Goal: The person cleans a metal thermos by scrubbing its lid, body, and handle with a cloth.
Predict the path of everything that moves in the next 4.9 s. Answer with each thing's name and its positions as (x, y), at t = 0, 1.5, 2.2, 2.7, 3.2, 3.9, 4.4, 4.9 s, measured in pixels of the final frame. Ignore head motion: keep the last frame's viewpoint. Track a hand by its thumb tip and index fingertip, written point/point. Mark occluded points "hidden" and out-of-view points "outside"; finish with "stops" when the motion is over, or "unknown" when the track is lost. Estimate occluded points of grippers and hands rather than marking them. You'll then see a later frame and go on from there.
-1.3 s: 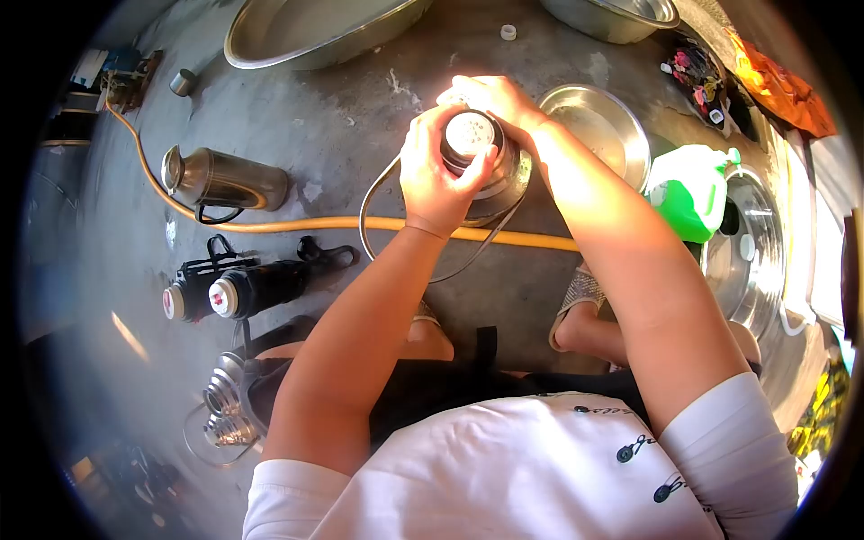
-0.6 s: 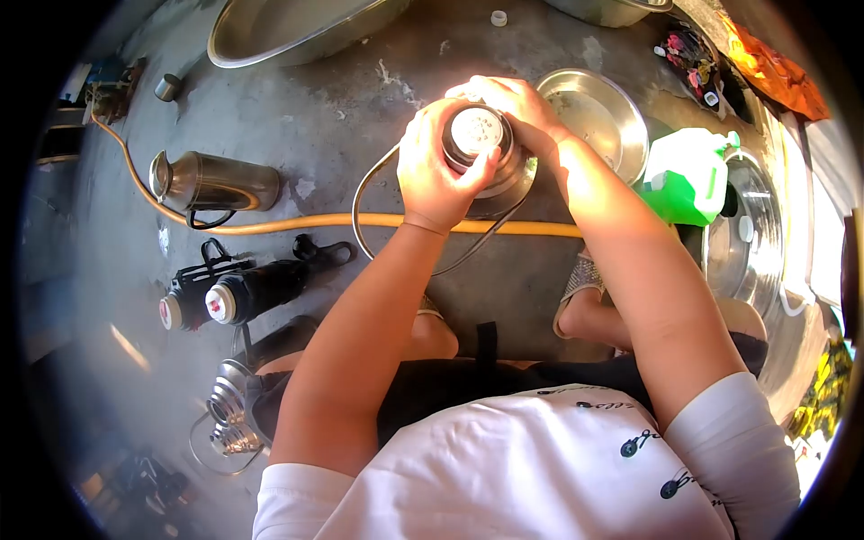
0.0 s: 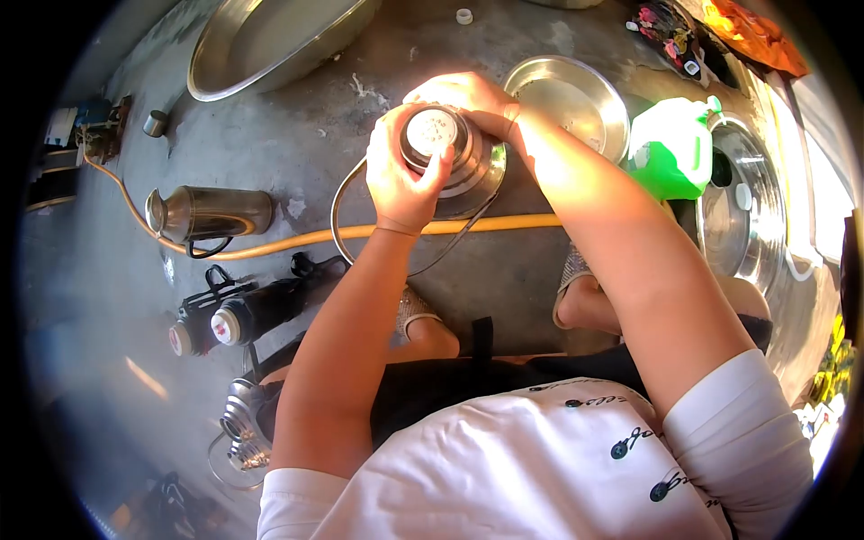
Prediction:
steel thermos with wire handle and cork stopper: (452, 162) (446, 154) (452, 143) (451, 144) (451, 145) (452, 145) (456, 146) (443, 164)
small grey cloth: hidden (487, 149) (494, 115) (496, 111) (492, 113) (462, 81) (491, 137) (516, 193)
left hand: (455, 145)/(419, 108) (454, 123)/(414, 99) (453, 115)/(410, 93) (452, 116)/(409, 93) (447, 111)/(407, 90) (453, 115)/(407, 92) (452, 118)/(410, 93) (415, 180)/(389, 156)
right hand: (425, 93)/(411, 101) (487, 146)/(488, 105) (488, 117)/(477, 91) (478, 114)/(473, 92) (483, 110)/(473, 86) (456, 74)/(446, 71) (512, 124)/(490, 122) (513, 191)/(504, 189)

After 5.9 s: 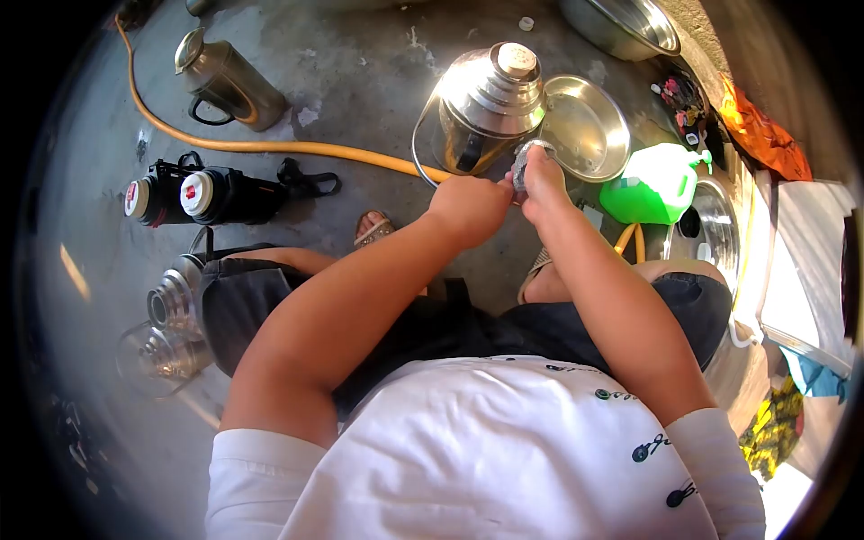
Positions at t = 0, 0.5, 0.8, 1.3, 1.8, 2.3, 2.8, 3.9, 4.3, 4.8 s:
steel thermos with wire handle and cork stopper: (489, 107) (481, 107) (483, 102) (477, 102) (477, 104) (473, 102) (471, 101) (474, 100) stops
small grey cloth: (525, 165) (527, 171) (536, 139) (533, 143) (528, 151) (516, 153) (524, 158) (537, 126) (535, 142) (525, 134)
right hand: (528, 147)/(516, 155) (528, 158)/(514, 167) (544, 120)/(529, 128) (532, 124)/(525, 131) (526, 135)/(537, 148) (529, 132)/(520, 135) (535, 144)/(517, 146) (537, 103)/(522, 123) (529, 117)/(517, 135) (533, 107)/(520, 117)

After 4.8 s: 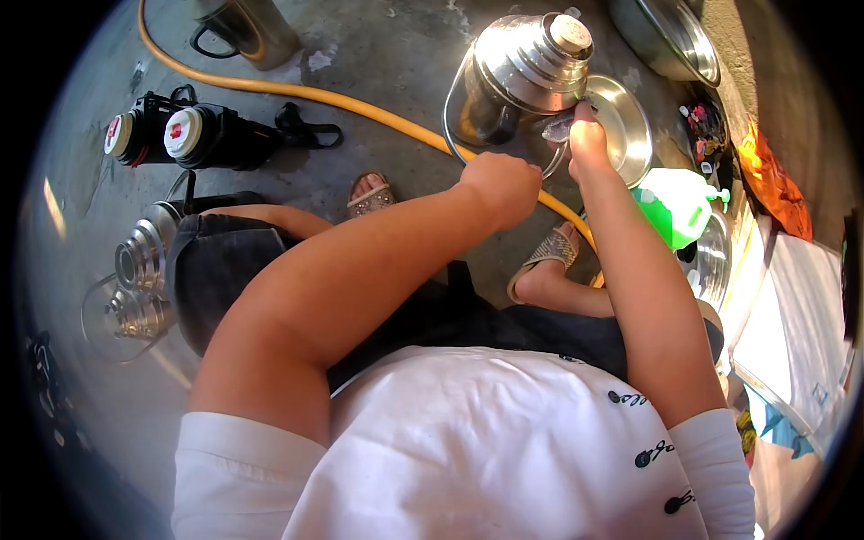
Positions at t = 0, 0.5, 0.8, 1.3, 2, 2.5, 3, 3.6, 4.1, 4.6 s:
steel thermos with wire handle and cork stopper: (522, 76) (523, 77) (527, 78) (535, 82) (530, 78) (529, 80) (531, 80) (531, 83) (537, 95) (544, 103)
small grey cloth: (560, 128) (551, 152) (549, 160) (582, 141) (607, 162) (564, 176) (541, 167) (514, 166) (492, 156) (459, 84)
left hand: (524, 187)/(519, 186) (522, 192)/(515, 191) (520, 193)/(507, 190) (488, 109)/(477, 97) (543, 156)/(540, 168) (511, 117)/(510, 132) (536, 136)/(525, 148) (519, 149)/(516, 155) (494, 142)/(478, 135) (477, 82)/(464, 87)
right hand: (576, 104)/(558, 109) (553, 133)/(556, 145) (542, 159)/(529, 175) (586, 130)/(585, 136) (608, 160)/(592, 163) (558, 167)/(548, 168) (539, 144)/(508, 145) (604, 170)/(588, 189) (556, 189)/(535, 194) (549, 189)/(526, 195)

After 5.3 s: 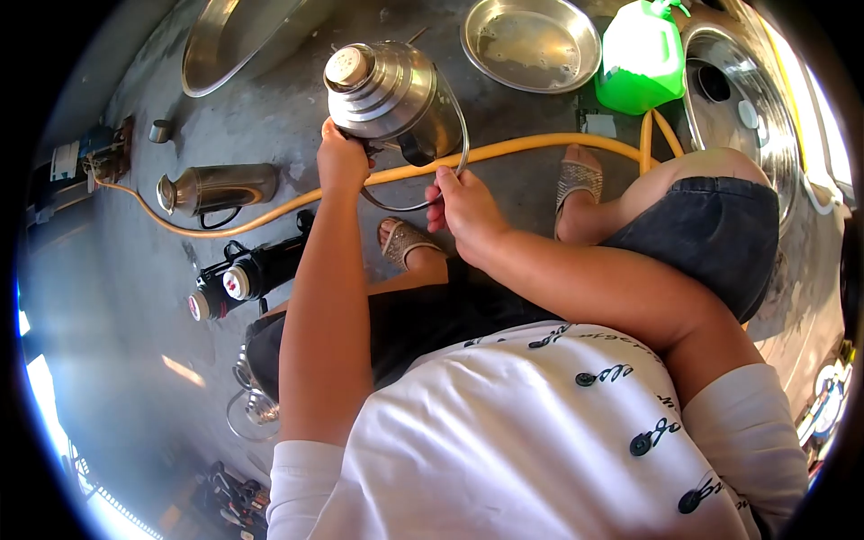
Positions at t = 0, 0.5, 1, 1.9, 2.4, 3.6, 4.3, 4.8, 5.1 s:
small grey cloth: (359, 143) (364, 161) (344, 133) (345, 119) (367, 168) (376, 183) (355, 150) (383, 200) (360, 187)
left hand: (353, 141)/(348, 125) (355, 158)/(347, 149) (346, 129)/(330, 128) (346, 123)/(351, 121) (359, 168)/(367, 170) (367, 191)/(383, 197) (346, 152)/(354, 158) (372, 190)/(395, 199) (351, 178)/(360, 191)
right hand: (442, 165)/(433, 185) (439, 168)/(430, 185) (436, 162)/(427, 180) (432, 162)/(424, 179) (439, 163)/(432, 179) (433, 166)/(424, 181) (426, 168)/(416, 182) (422, 177)/(415, 191) (417, 181)/(410, 195)

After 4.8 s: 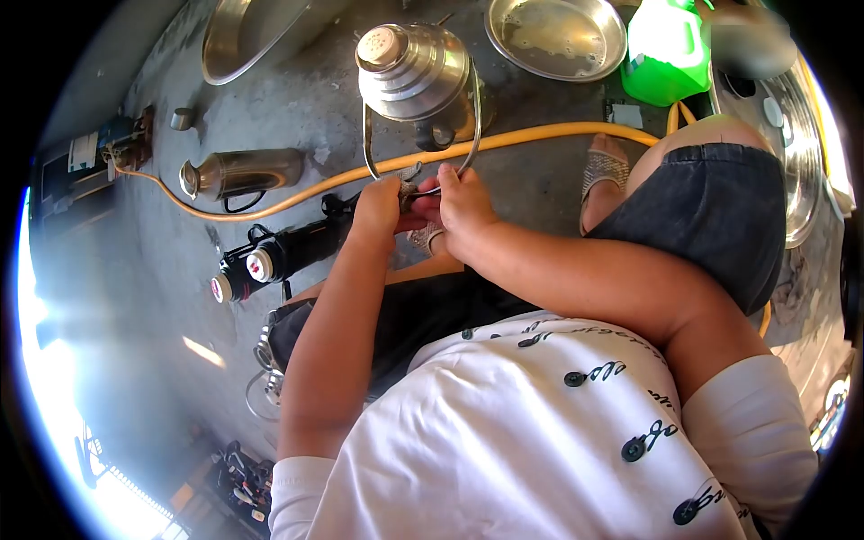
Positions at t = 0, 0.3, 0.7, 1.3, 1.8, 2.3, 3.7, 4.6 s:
small grey cloth: (408, 185) (385, 172) (375, 131) (391, 181) (359, 129) (375, 181) (408, 180) (337, 91)
left hand: (396, 175)/(419, 185) (376, 163)/(385, 175) (365, 132)/(356, 138) (383, 167)/(393, 173) (352, 128)/(341, 135) (367, 168)/(379, 181) (404, 185)/(416, 196) (333, 100)/(319, 94)
right hand: (447, 163)/(439, 177) (441, 167)/(435, 181) (438, 165)/(431, 175) (442, 169)/(435, 179) (429, 142)/(420, 163) (427, 152)/(418, 164) (447, 155)/(437, 174) (500, 98)/(510, 93)

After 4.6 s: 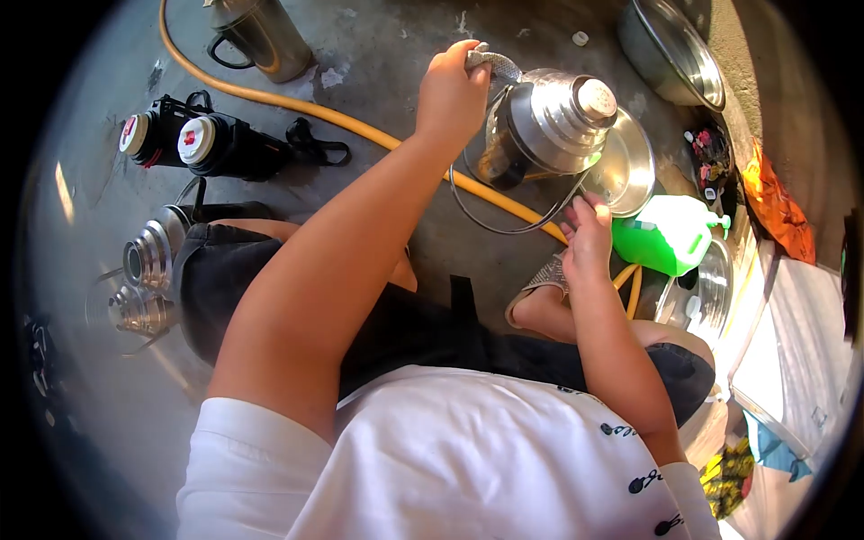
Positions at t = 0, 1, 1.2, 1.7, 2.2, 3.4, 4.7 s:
steel thermos with wire handle and cork stopper: (547, 126) (552, 142) (558, 168) (571, 190) (575, 192) (579, 176) (581, 156)
small grey cloth: (493, 62) (527, 91) (531, 121) (543, 133) (565, 135) (510, 125) (540, 103)
left hand: (484, 65)/(472, 44) (511, 89)/(523, 99) (516, 126)/(518, 131) (545, 135)/(544, 134) (576, 139)/(570, 143) (511, 129)/(510, 123) (549, 118)/(547, 106)
right hand: (583, 195)/(583, 193) (596, 117)/(597, 108) (628, 165)/(627, 157) (638, 223)/(638, 217) (635, 237)/(637, 231) (660, 216)/(656, 209) (674, 175)/(667, 166)

